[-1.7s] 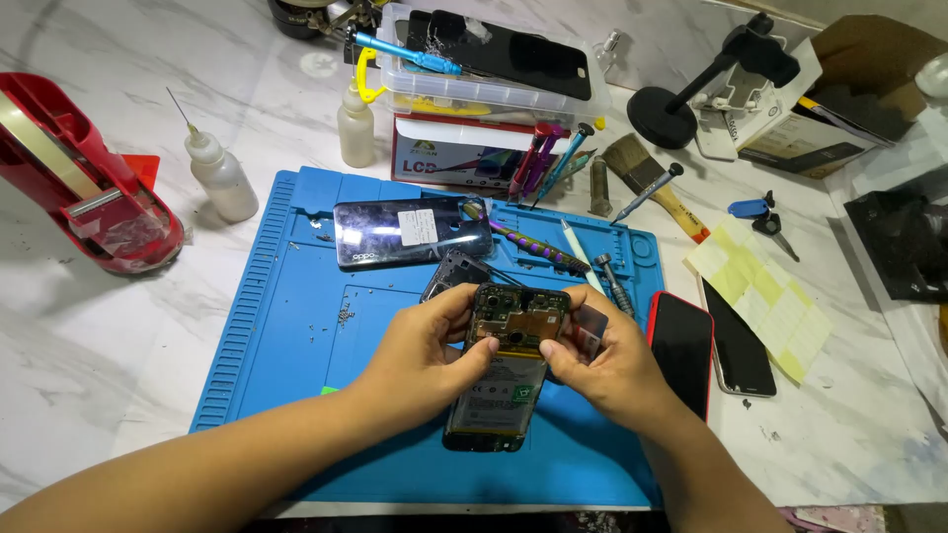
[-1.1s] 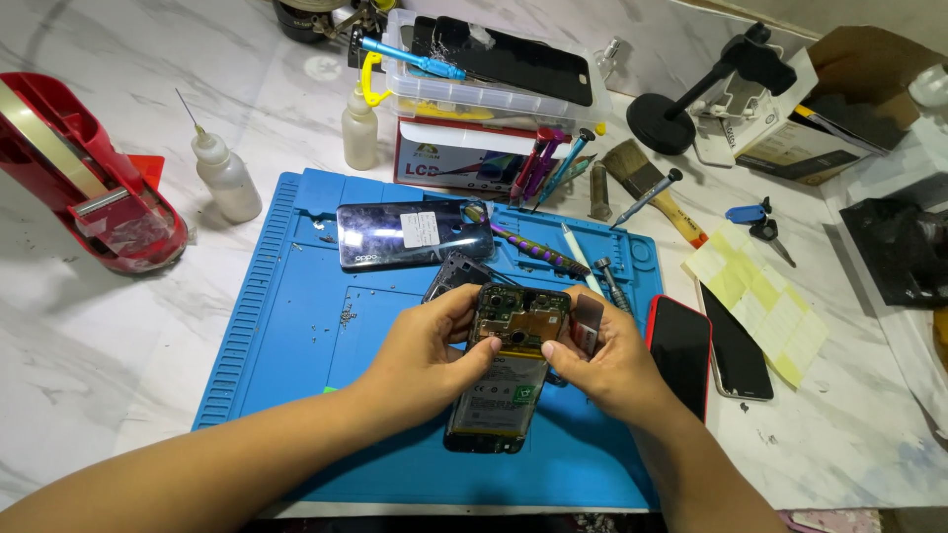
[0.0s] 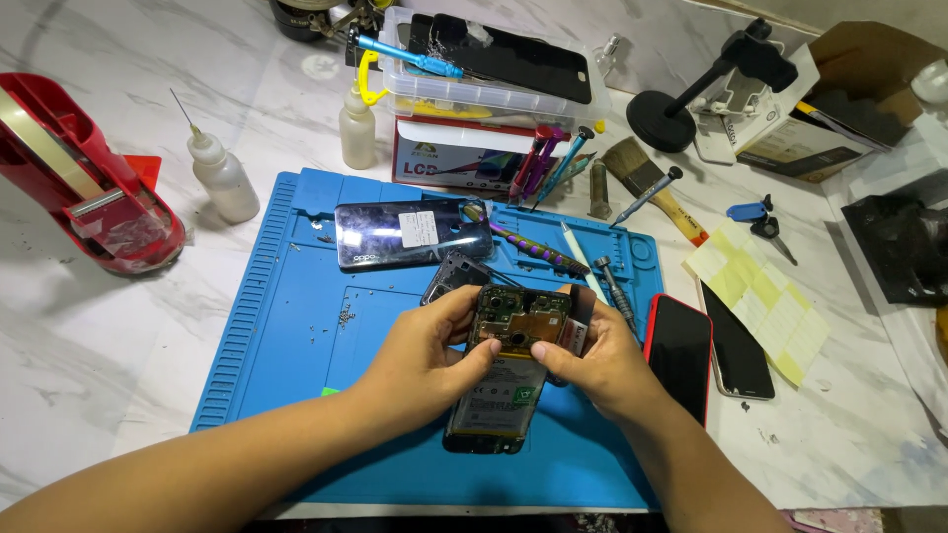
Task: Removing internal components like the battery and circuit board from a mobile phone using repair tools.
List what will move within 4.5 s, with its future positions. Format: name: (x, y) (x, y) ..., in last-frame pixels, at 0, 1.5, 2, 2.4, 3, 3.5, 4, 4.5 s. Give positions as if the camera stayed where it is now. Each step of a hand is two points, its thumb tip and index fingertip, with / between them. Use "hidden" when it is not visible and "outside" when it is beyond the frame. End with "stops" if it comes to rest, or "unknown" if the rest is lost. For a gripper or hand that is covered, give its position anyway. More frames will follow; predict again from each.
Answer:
opened phone with exposed battery: (505, 370) (506, 371) (503, 367) (504, 369) (489, 357) (496, 359) (480, 349) (479, 345)
purple and green toothbrush: (533, 249) (533, 249) (533, 249) (533, 249) (533, 249) (535, 244) (616, 214) (579, 269)
flat metal pry blade with red label: (576, 321) (582, 329) (574, 320) (577, 322) (559, 310) (552, 328) stops
left hand: (499, 342)/(510, 323) (498, 346)/(512, 309) (472, 317)/(514, 297) (484, 328)/(516, 310) (492, 323)/(494, 289) (476, 305)/(505, 283) (463, 298)/(486, 270) (467, 304)/(486, 274)
right hand: (533, 347)/(535, 309) (525, 348)/(533, 330) (526, 343)/(530, 311) (529, 349)/(530, 310) (545, 321)/(555, 253) (555, 275)/(550, 248) (629, 264)/(612, 247) (588, 298)/(568, 294)

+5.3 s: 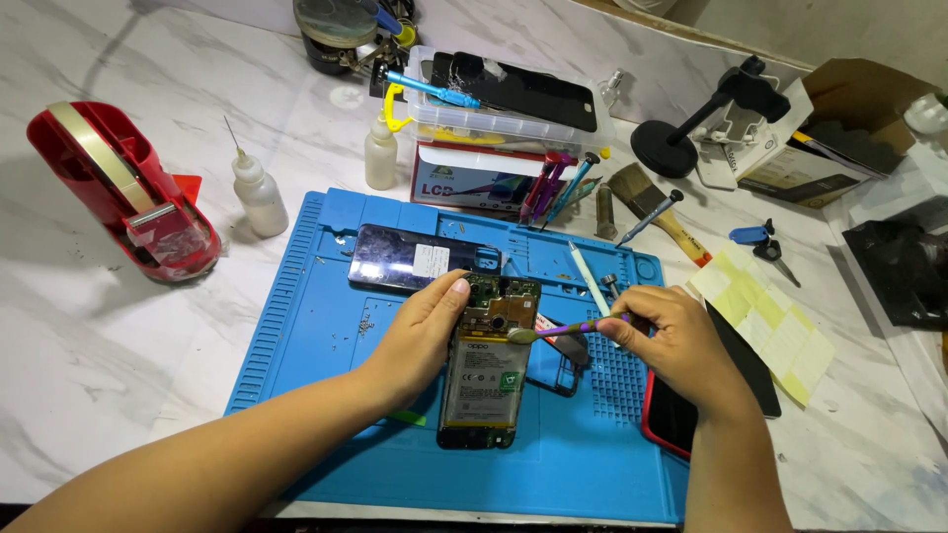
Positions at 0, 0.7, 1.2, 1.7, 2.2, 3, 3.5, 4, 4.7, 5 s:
opened phone with exposed battery: (489, 361) (488, 361) (488, 362) (487, 379) (488, 381) (487, 378) (485, 370) (486, 367) (500, 373) (500, 373)
purple and green toothbrush: (582, 327) (576, 333) (594, 329) (578, 334) (575, 313) (590, 308) (603, 303) (626, 279) (550, 332) (541, 337)
right hand: (595, 315)/(619, 334) (587, 329)/(612, 338) (607, 326)/(631, 331) (588, 321)/(612, 334) (588, 315)/(608, 335) (599, 307)/(619, 330) (609, 302)/(627, 324) (634, 282)/(657, 306) (565, 330)/(589, 341) (558, 333)/(581, 344)

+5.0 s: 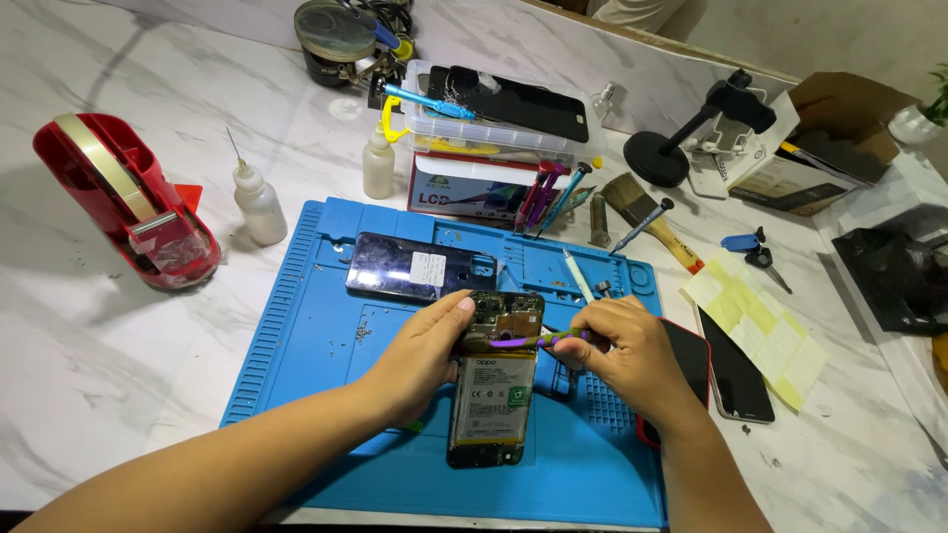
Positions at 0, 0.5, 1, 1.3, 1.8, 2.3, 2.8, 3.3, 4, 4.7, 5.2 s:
opened phone with exposed battery: (495, 379) (496, 378) (492, 373) (489, 367) (465, 313) (452, 281) (464, 303) (471, 309) (436, 263) (467, 309) (457, 291)
purple and green toothbrush: (533, 342) (548, 322) (585, 289) (582, 305) (556, 305) stops
flat metal pry blade with red label: (556, 345) (556, 345) (556, 345) (556, 345) (538, 332) (542, 331) (546, 311) (546, 316) (542, 323) (549, 311) (543, 311)
black phone midframe: (552, 379) (552, 379) (552, 379) (552, 379) (552, 379) (552, 379) (552, 379) (552, 379) (552, 379) (552, 379) (511, 362)
left hand: (466, 310)/(494, 300) (467, 305)/(496, 296) (464, 302)/(494, 298) (488, 315)/(499, 298) (445, 263)/(456, 238) (415, 231)/(424, 209) (434, 254)/(445, 233) (439, 266)/(449, 243) (385, 227)/(387, 212) (440, 265)/(447, 250) (429, 256)/(433, 239)
right hand: (552, 339)/(575, 350) (569, 324)/(586, 334) (610, 299)/(611, 292) (588, 314)/(596, 289) (548, 338)/(547, 318) (548, 343)/(545, 327) (564, 330)/(557, 312) (561, 335)/(558, 323) (545, 352)/(544, 336) (583, 327)/(568, 327) (517, 388)/(519, 348)

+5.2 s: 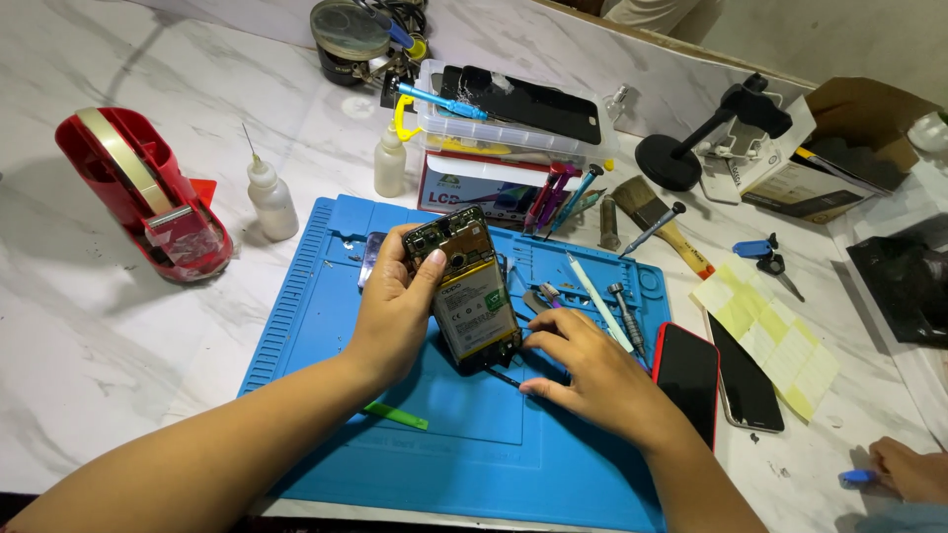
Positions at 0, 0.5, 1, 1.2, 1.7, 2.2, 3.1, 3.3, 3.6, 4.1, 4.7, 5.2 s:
opened phone with exposed battery: (465, 290) (464, 287) (461, 288) (461, 285) (447, 270) (485, 328) (501, 333) (502, 333) (502, 330) (512, 308) (514, 325) (506, 353)
black phone midframe: (518, 360) (527, 356) (529, 357) (526, 366) (526, 421) (537, 316) (510, 329) (510, 329) (510, 327) (517, 309) (518, 330) (517, 358)
left hand: (438, 255)/(442, 238) (428, 245)/(430, 232) (426, 245)/(426, 232) (421, 241)/(420, 234) (405, 227)/(405, 221) (464, 303)/(480, 267) (456, 279)/(504, 268) (493, 309)/(511, 273) (482, 302)/(502, 273) (448, 266)/(451, 252) (462, 259)/(470, 258) (460, 270)/(453, 289)
right hand: (523, 388)/(526, 348) (521, 390)/(533, 328) (532, 391)/(534, 329) (531, 404)/(539, 344) (556, 461)/(545, 411) (541, 372)/(557, 315) (498, 383)/(534, 299) (492, 395)/(532, 300) (493, 401)/(534, 299) (551, 379)/(526, 344) (548, 391)/(535, 390) (558, 418)/(548, 418)

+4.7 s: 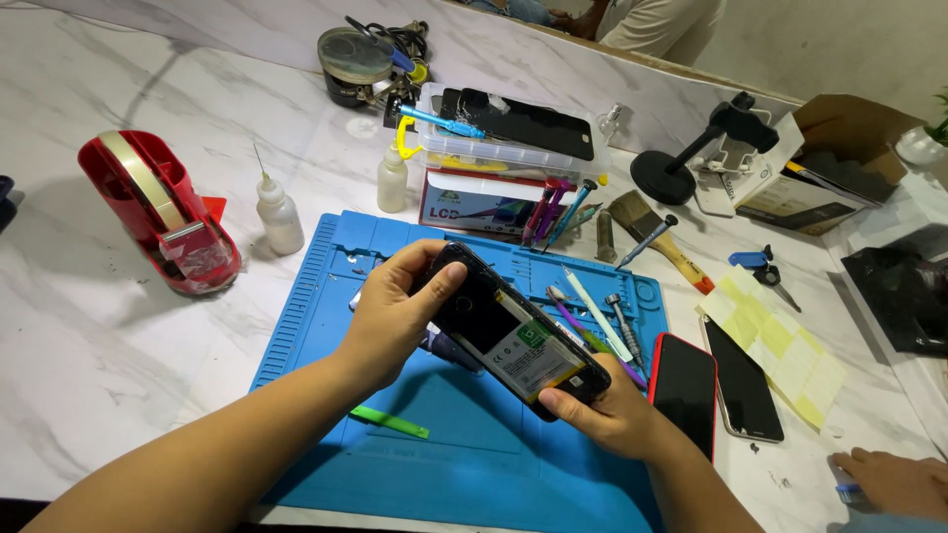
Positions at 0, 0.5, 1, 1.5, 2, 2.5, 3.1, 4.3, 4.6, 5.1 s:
opened phone with exposed battery: (511, 332) (503, 358) (496, 387) (506, 420) (517, 449) (511, 452) (511, 449) (552, 416) (552, 420) (557, 412)
black phone midframe: (511, 332) (503, 358) (496, 387) (506, 420) (517, 449) (511, 452) (511, 449) (552, 416) (552, 420) (557, 412)
left hand: (460, 268)/(468, 268) (458, 279)/(452, 298) (483, 302)/(467, 320) (507, 337)/(477, 355) (531, 383)/(495, 388) (517, 412)/(512, 408) (519, 371)/(502, 393) (519, 403)/(503, 427) (518, 416)/(532, 436) (527, 442)/(533, 456)
right hand: (544, 396)/(532, 396) (553, 420)/(545, 423) (553, 435)/(536, 446) (523, 429)/(542, 446) (528, 431)/(546, 450) (526, 489)/(549, 470) (516, 455)/(545, 459) (579, 372)/(554, 395) (581, 375)/(553, 393) (591, 367)/(581, 412)

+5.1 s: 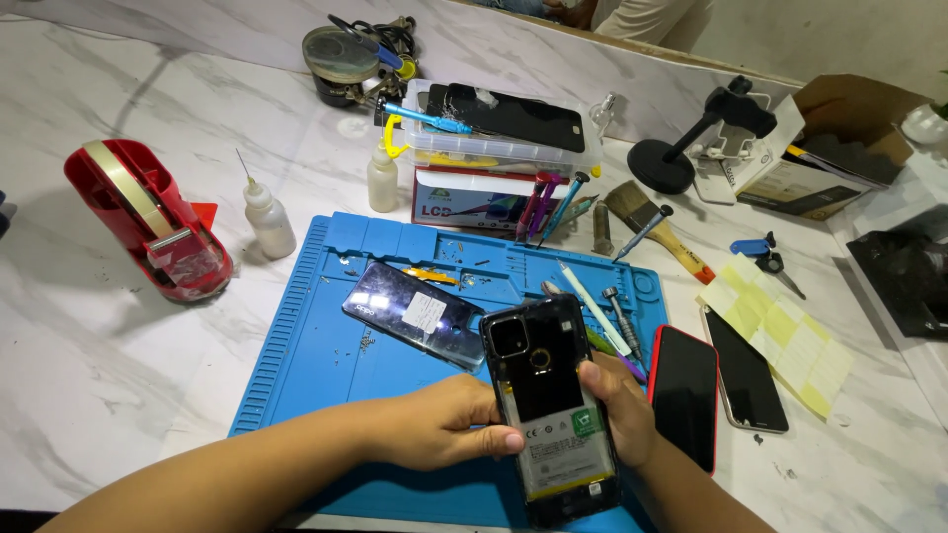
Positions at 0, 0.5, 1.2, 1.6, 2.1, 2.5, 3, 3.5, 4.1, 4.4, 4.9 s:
opened phone with exposed battery: (550, 410) (548, 406) (558, 391) (572, 368) (548, 327) (546, 322) (533, 332) (533, 328) (538, 318) (523, 343) (525, 345)
black phone midframe: (550, 410) (548, 406) (558, 391) (572, 368) (548, 327) (546, 322) (533, 332) (533, 328) (538, 318) (523, 343) (525, 345)
left hand: (516, 443)/(527, 455) (518, 472)/(521, 470) (522, 500)/(505, 490) (528, 479)/(485, 465) (520, 432)/(505, 449) (515, 405)/(516, 420) (514, 376)/(477, 412) (514, 370)/(471, 405) (512, 377)/(479, 412) (518, 369)/(537, 372) (514, 379)/(534, 382)
right hand: (583, 363)/(575, 409) (589, 373)/(557, 407) (600, 352)/(585, 397) (619, 337)/(583, 358) (549, 414)/(509, 371) (545, 407)/(509, 373) (564, 362)/(504, 374) (555, 384)/(519, 396) (542, 398)/(504, 409) (555, 393)/(543, 430) (543, 377)/(477, 426)

